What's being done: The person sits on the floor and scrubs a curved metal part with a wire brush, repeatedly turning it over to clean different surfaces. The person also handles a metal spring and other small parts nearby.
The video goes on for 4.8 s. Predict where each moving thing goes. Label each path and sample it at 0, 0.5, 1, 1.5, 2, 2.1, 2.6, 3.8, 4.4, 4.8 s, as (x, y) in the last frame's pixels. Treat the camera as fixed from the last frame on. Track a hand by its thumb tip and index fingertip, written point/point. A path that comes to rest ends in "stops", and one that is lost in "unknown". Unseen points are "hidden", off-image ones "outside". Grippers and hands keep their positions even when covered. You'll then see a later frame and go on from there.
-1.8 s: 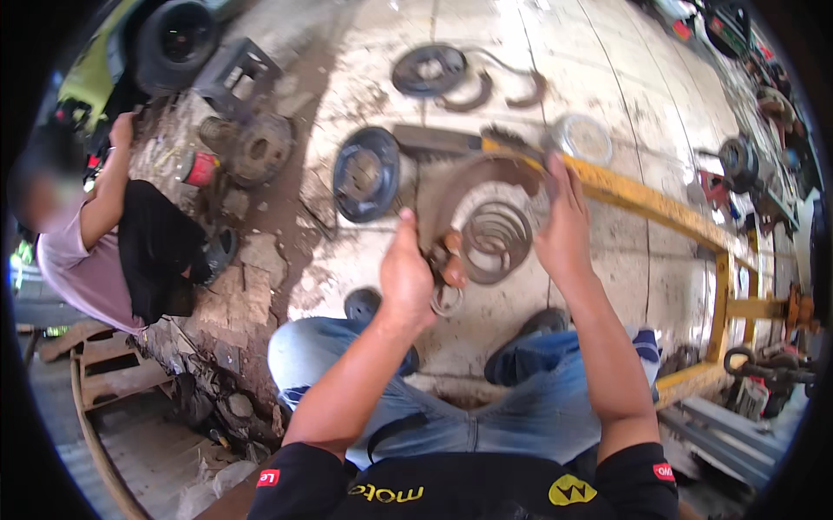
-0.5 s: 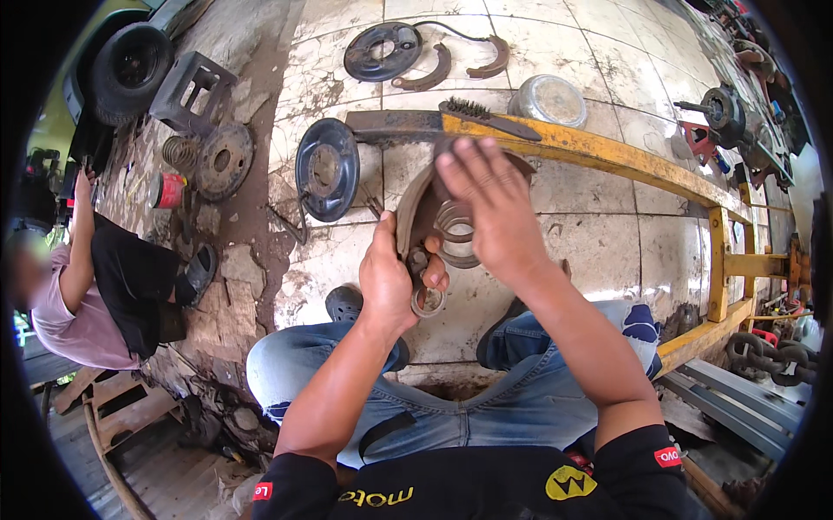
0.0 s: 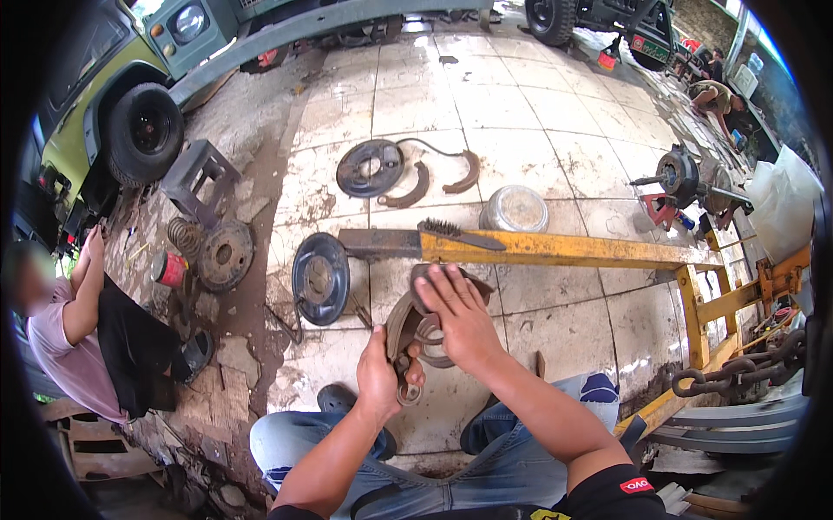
rusty curved brake shoe: (406, 305) (410, 301) (407, 305) (409, 302) (409, 301) (409, 301) (408, 302) (402, 324) (406, 318) (402, 327)
dark sandpaper disc: (422, 283) (452, 276) (460, 272) (473, 271) (475, 275) (474, 274) (473, 271) (429, 302) (425, 304) (417, 309)
right hand: (452, 310)/(429, 272) (466, 307)/(452, 264) (473, 308)/(462, 262) (481, 310)/(475, 264) (485, 310)/(477, 269) (485, 310)/(475, 270) (484, 309)/(477, 263) (443, 334)/(423, 300) (444, 333)/(421, 300) (431, 341)/(410, 307)

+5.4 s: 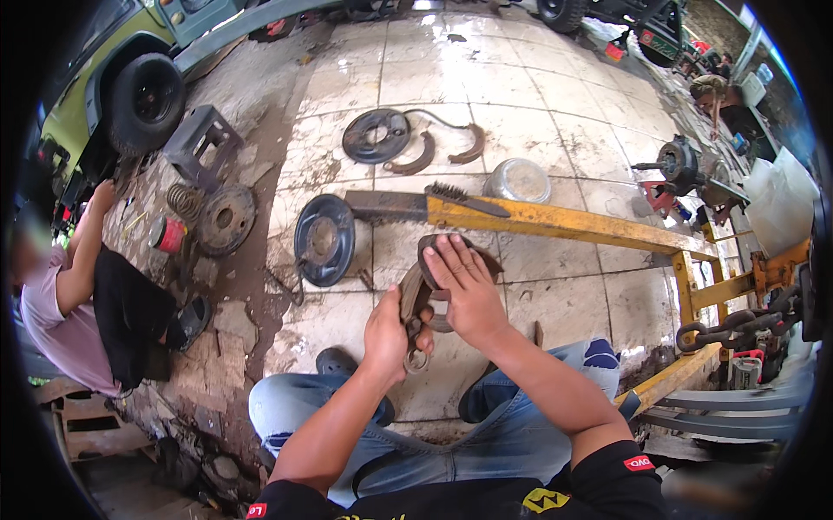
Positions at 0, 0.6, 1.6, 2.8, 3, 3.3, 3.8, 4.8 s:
rusty curved brake shoe: (415, 277) (415, 254) (408, 243) (415, 278) (411, 280) (404, 271) (418, 254) (405, 237)
dark sandpaper disc: (429, 255) (482, 227) (415, 190) (438, 251) (427, 256) (420, 245) (470, 246) (468, 229)
left hand: (389, 286)/(422, 298) (378, 281)/(411, 284) (365, 276)/(399, 276) (390, 288)/(421, 292) (387, 289)/(418, 294) (380, 283)/(414, 289) (370, 282)/(404, 283) (361, 276)/(396, 273)
right hand: (445, 287)/(428, 250) (482, 257)/(473, 213) (447, 234)/(413, 185) (455, 278)/(443, 243) (450, 276)/(438, 243) (440, 276)/(431, 238) (471, 271)/(467, 228) (471, 271)/(476, 220)

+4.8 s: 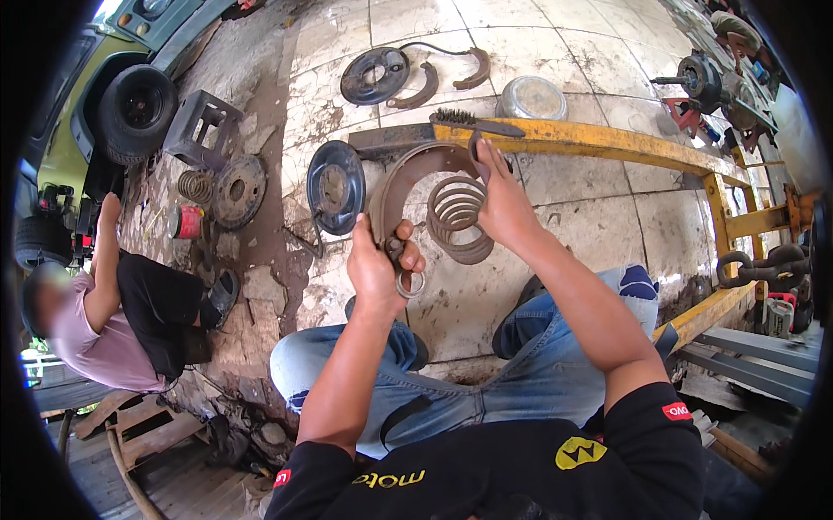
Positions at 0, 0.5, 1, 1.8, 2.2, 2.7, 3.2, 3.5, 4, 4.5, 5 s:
rusty curved brake shoe: (405, 168) (418, 187) (414, 204) (417, 184) (409, 203) (419, 182) (413, 167) (420, 177) (408, 165) (403, 170) (399, 161)
dark sandpaper disc: (476, 151) (453, 155) (427, 179) (461, 157) (416, 177) (480, 158) (484, 134) (488, 148) (490, 145) (495, 155) (488, 145)
left hand: (363, 216)/(400, 208) (382, 220)/(418, 215) (389, 223)/(424, 222) (379, 220)/(415, 217) (382, 221)/(419, 221) (376, 220)/(412, 212) (371, 218)/(411, 213) (372, 220)/(410, 216) (365, 216)/(403, 209) (363, 216)/(400, 207) (357, 212)/(395, 202)
right hand: (487, 196)/(484, 141) (460, 190)/(455, 146) (443, 220)/(418, 177) (479, 199)/(463, 143) (472, 192)/(436, 150) (480, 190)/(467, 142) (488, 181)/(475, 129) (486, 188)/(474, 136) (498, 189)/(487, 132) (499, 193)/(488, 139) (502, 187)/(487, 132)

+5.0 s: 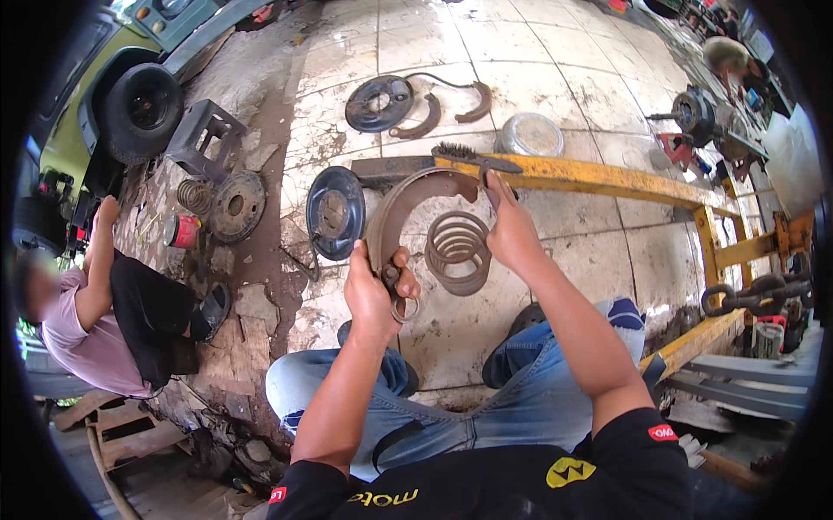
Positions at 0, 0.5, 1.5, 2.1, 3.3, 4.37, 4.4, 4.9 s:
rusty curved brake shoe: (405, 194) (419, 210) (421, 211) (413, 218) (414, 214) (414, 215) (414, 219) (413, 227)
dark sandpaper disc: (488, 182) (484, 171) (491, 140) (419, 163) (462, 187) (450, 201) (442, 208) (431, 217)
left hand: (361, 241)/(399, 234) (378, 247)/(414, 242) (375, 250)/(413, 245) (375, 249)/(411, 247) (378, 248)/(413, 247) (379, 248)/(416, 245) (382, 248)/(418, 246) (388, 247)/(425, 245)
right hand: (500, 223)/(489, 169) (496, 214)/(476, 162) (499, 161)/(511, 84) (461, 216)/(413, 154) (473, 231)/(453, 176) (470, 236)/(449, 192) (462, 240)/(440, 198) (470, 238)/(441, 196)

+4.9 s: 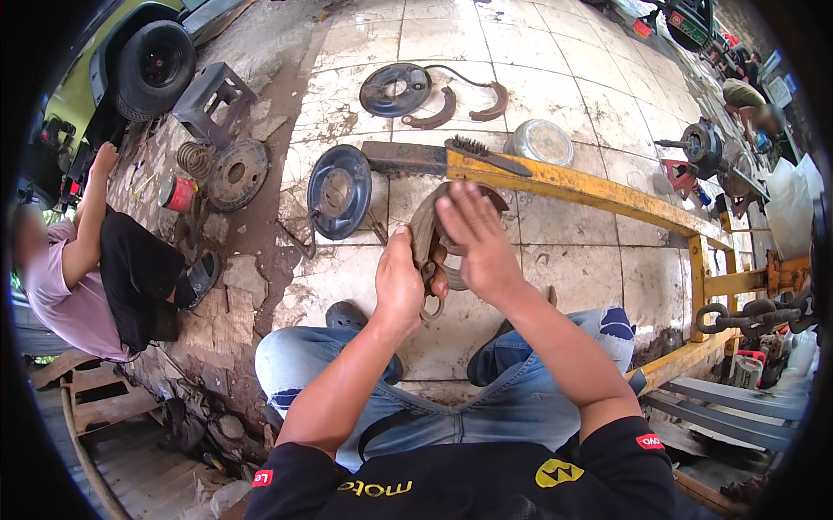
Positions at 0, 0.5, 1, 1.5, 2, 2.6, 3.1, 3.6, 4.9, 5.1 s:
rusty curved brake shoe: (427, 212) (425, 216) (458, 193) (444, 200) (444, 207) (430, 195) (421, 209) (437, 207) (426, 193) (420, 207)
dark sandpaper disc: (445, 205) (443, 201) (523, 192) (475, 180) (486, 187) (469, 167) (441, 185) (485, 186) (504, 187) (436, 186)
left hand: (400, 229)/(436, 232) (397, 229)/(430, 235) (412, 222)/(445, 226) (405, 223)/(440, 230) (405, 226)/(437, 235) (386, 226)/(423, 228) (385, 229)/(421, 231) (392, 229)/(425, 236) (382, 226)/(417, 225) (388, 227)/(423, 228)
right hand: (480, 232)/(460, 185) (478, 233)/(456, 184) (510, 223)/(517, 165) (488, 221)/(479, 172) (497, 226)/(487, 176) (491, 213)/(478, 162) (478, 222)/(462, 171) (488, 220)/(480, 174) (502, 219)/(495, 173) (481, 215)/(464, 170)

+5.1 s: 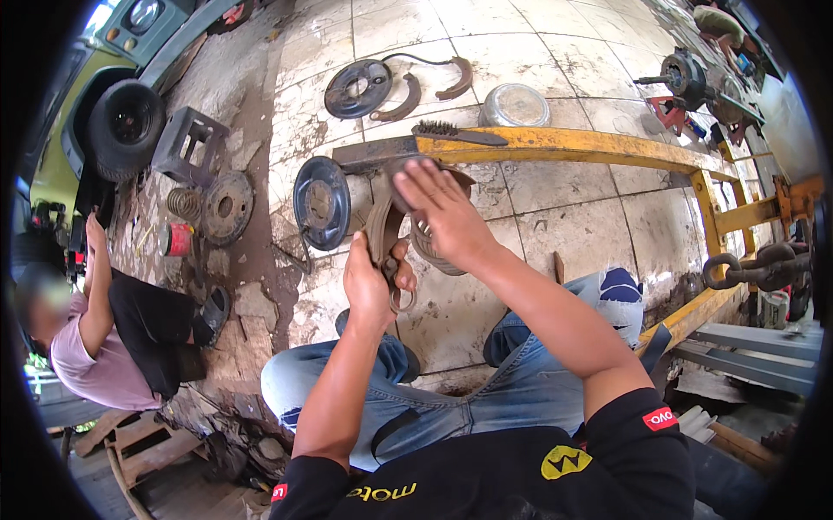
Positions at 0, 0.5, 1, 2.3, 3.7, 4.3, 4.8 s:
rusty curved brake shoe: (385, 205) (391, 188) (407, 196) (428, 203) (436, 214) (434, 211) (418, 193)
dark sandpaper disc: (400, 179) (474, 174) (430, 177) (433, 227) (466, 147) (492, 137) (424, 208)
left hand: (357, 233)/(393, 226) (344, 230)/(382, 225) (401, 260)/(372, 242) (403, 276)/(392, 257) (392, 269)/(393, 249) (395, 265)/(393, 247) (403, 258)/(391, 237)
right hand: (454, 198)/(423, 156) (475, 203)/(465, 159) (471, 203)/(423, 183) (470, 243)/(427, 232) (477, 166)/(446, 152) (508, 159)/(488, 137) (463, 232)/(420, 203)

